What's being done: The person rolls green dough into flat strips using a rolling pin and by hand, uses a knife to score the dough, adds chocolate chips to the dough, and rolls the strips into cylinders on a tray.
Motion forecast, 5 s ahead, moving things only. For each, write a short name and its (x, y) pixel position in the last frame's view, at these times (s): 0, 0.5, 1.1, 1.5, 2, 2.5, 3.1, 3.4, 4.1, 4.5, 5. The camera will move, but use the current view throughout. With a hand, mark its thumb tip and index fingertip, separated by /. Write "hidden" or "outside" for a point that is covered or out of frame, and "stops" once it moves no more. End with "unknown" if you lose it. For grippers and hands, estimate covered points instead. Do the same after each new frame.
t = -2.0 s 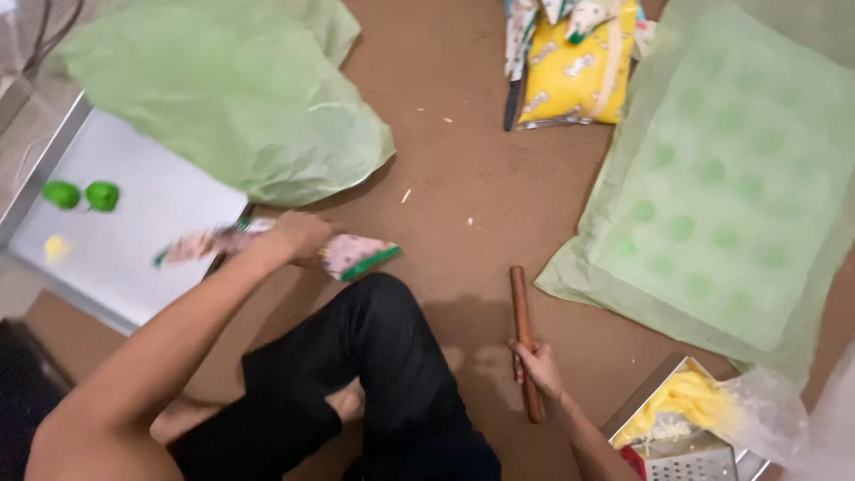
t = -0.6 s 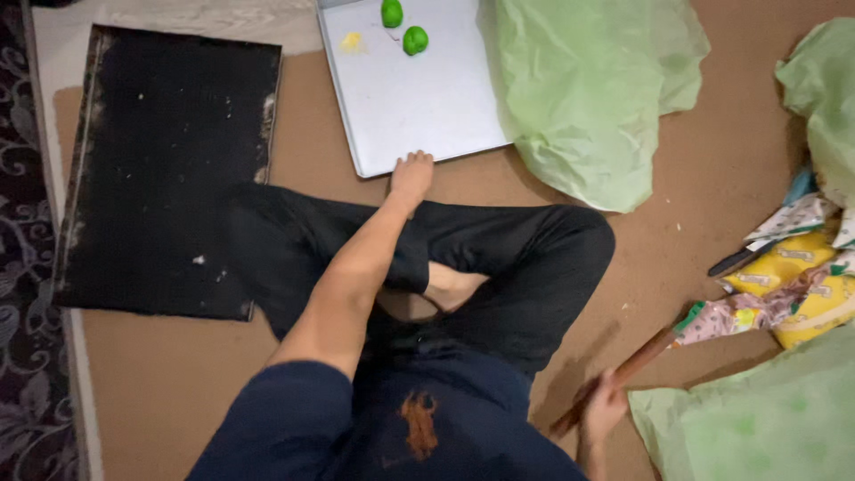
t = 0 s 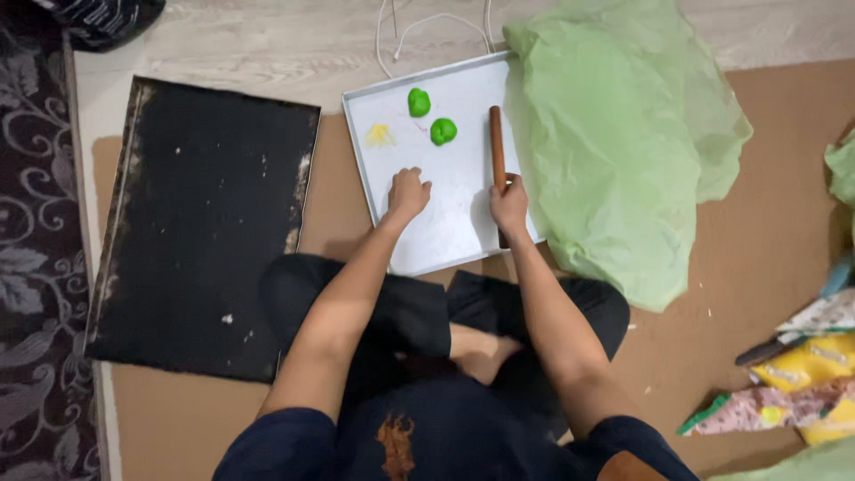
wooden rolling pin: (500, 176) (512, 144) (510, 157) (503, 147) (465, 178) (466, 160) (468, 173) (472, 182) (470, 227) (486, 194) (526, 152)
piece of green dough: (444, 131) (452, 145) (456, 186) (461, 189) stops
left hand: (435, 185)/(424, 173) (460, 151)/(452, 133) (456, 177)/(453, 169) (471, 197)/(473, 170) (452, 178)/(437, 153) (462, 168)/(449, 140) (450, 192)/(444, 170) (460, 161)/(445, 132) (458, 250)/(442, 215) (419, 217)/(413, 198) (464, 163)/(461, 154)
right hand: (491, 182)/(505, 168) (494, 192)/(505, 171) (463, 176)/(460, 169) (503, 185)/(517, 167) (489, 181)/(487, 160) (471, 177)/(481, 146) (480, 190)/(486, 159) (475, 168)/(483, 147) (476, 248)/(478, 222) (498, 210)/(501, 198) (465, 162)/(474, 141)

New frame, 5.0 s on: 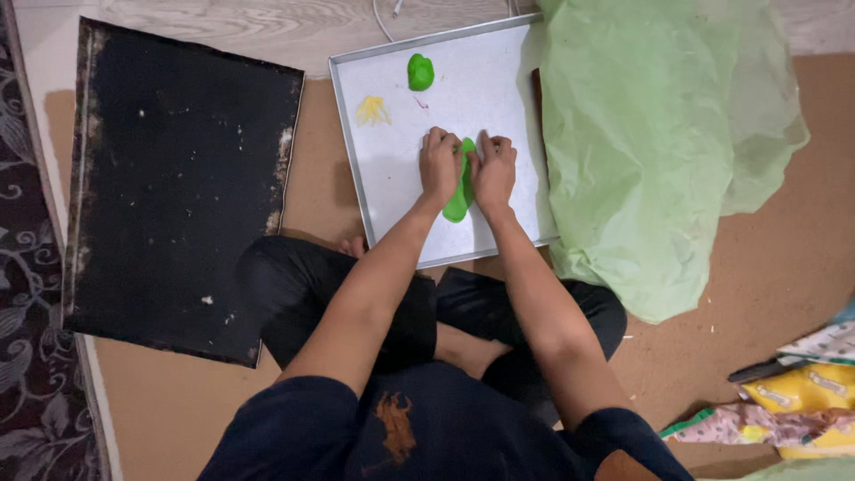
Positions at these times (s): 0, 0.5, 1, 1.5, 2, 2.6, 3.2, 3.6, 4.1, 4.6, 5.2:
piece of green dough: (461, 180) (462, 194) (462, 181) (461, 164) (462, 161) (461, 160) (460, 165) (460, 172) (460, 169) stops
left hand: (466, 154)/(464, 144) (469, 174)/(468, 171) (459, 171)/(458, 166) (447, 227)/(448, 196) (449, 229)/(446, 192) (451, 233)/(460, 213) (443, 235)/(452, 214) (450, 244)/(461, 214) (465, 150)/(460, 136) (463, 138)/(467, 140) (449, 194)/(462, 162)
right hand: (467, 152)/(481, 128) (479, 180)/(478, 177) (476, 179)/(483, 173) (461, 228)/(467, 204) (456, 229)/(470, 203) (454, 236)/(450, 194) (457, 244)/(449, 208) (457, 242)/(454, 206) (467, 151)/(476, 143) (479, 139)/(481, 137) (473, 197)/(470, 160)

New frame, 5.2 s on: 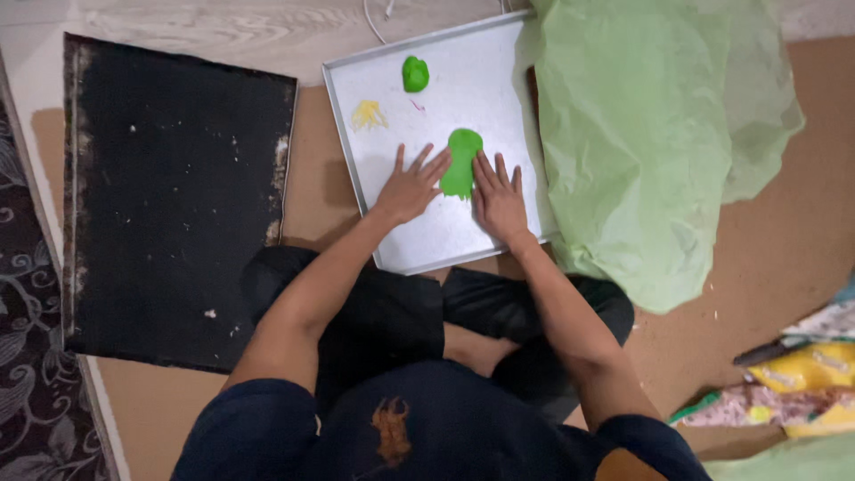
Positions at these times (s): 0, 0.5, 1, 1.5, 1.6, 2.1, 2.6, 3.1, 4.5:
light green plastic sheet: (655, 140) (655, 140) (718, 166) (755, 171) stops
round metal tube pan: hidden hidden (653, 265) (653, 265) (653, 265) (657, 256) (474, 156) (491, 204) (381, 142)
left hand: (448, 193)/(460, 160) (447, 230)/(445, 194) (436, 226)/(433, 187) (425, 230)/(430, 197) (434, 227)/(437, 197) (459, 240)/(466, 222) (424, 199)/(414, 168) (450, 215)/(451, 209) (355, 181)/(362, 183)
right hand: (472, 194)/(468, 158) (494, 209)/(506, 170) (806, 167)/(803, 153) outside (774, 268)/(755, 276) (703, 296)/(700, 295) (542, 187)/(557, 185) (458, 250)/(448, 243) (458, 149)/(449, 139)

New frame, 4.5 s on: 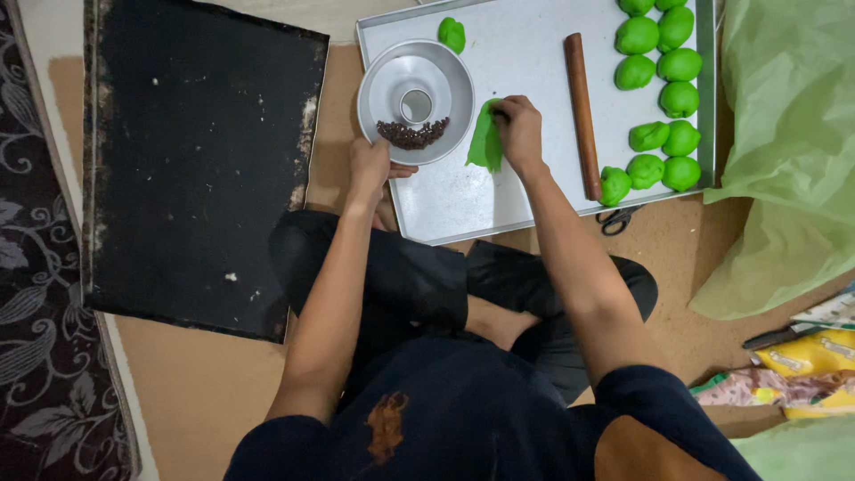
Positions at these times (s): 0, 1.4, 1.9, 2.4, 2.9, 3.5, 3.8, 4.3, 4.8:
round metal tube pan: (415, 103) (466, 139) (425, 113) outside outside (526, 54) (553, 25) (546, 34) (560, 1)
pinch of chocolate chips: (498, 115) (446, 167) (500, 117) stops
left hand: (389, 142)/(394, 145) (430, 170)/(422, 159) (397, 148)/(394, 149) (277, 15)/outside outside (483, 58)/(483, 73) (513, 37)/(513, 39) (510, 7)/(511, 27) (523, 6)/(523, 5)
right hand: (493, 115)/(486, 103) (452, 189)/(446, 187) (508, 114)/(512, 99) (507, 121)/(494, 101) (525, 112)/(526, 106) (558, 35)/(551, 29) (579, 35)/(575, 23) (546, 109)/(529, 84) (520, 120)/(512, 99)

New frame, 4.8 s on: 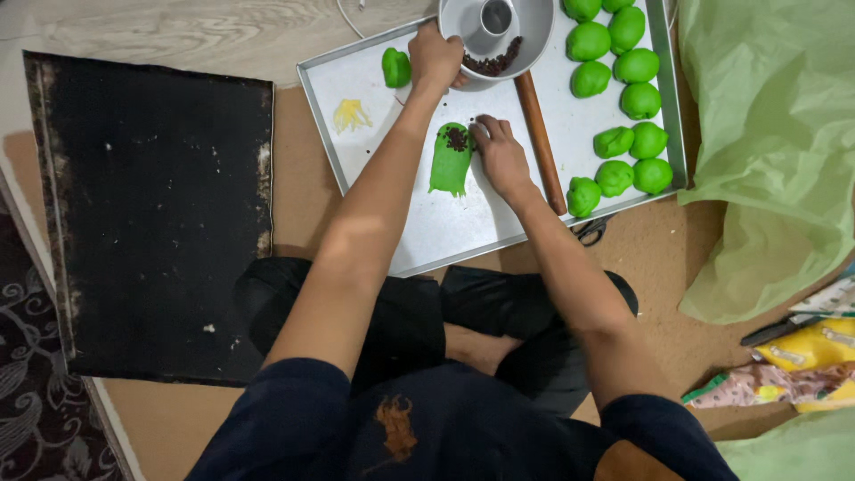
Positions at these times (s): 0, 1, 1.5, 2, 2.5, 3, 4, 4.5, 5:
round metal tube pan: (496, 20) (522, 36) stops
left hand: (454, 32)/(457, 29) (449, 136)/(450, 140) (452, 108)/(457, 101) (459, 137)/(466, 138) (418, 119)/(417, 122) (458, 123)/(461, 120) (461, 134)/(467, 130) stops
right hand: (474, 142)/(463, 122) (473, 145)/(473, 139) (478, 130)/(472, 122) (462, 139)/(464, 135) (486, 143)/(483, 136) (465, 133)/(468, 127) (450, 146)/(453, 135) (475, 131)/(472, 125) (463, 130)/(463, 126)

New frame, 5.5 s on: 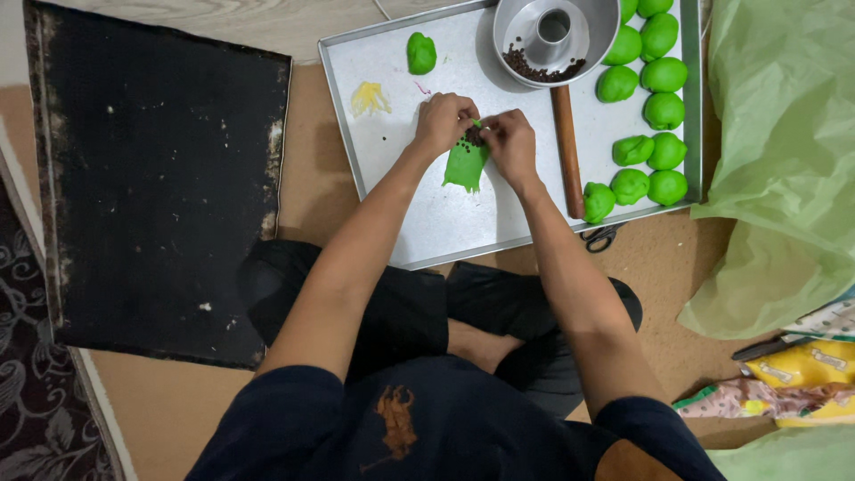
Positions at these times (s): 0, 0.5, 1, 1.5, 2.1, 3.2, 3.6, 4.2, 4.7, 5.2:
left hand: (483, 126)/(488, 121) (476, 124)/(479, 126) (467, 161)/(469, 157) (455, 158)/(456, 162) (468, 184)/(474, 153) (466, 187)/(472, 159) (474, 164)/(478, 148) (461, 209)/(463, 182) (481, 224)/(485, 193) (445, 225)/(450, 208)
right hand: (475, 131)/(477, 123) (484, 139)/(479, 133) (487, 167)/(481, 156) (481, 162)/(485, 160) (462, 185)/(469, 157) (474, 187)/(469, 155) (471, 166)/(473, 158) (460, 208)/(478, 178) (498, 250)/(502, 233) (734, 369)/(749, 360)

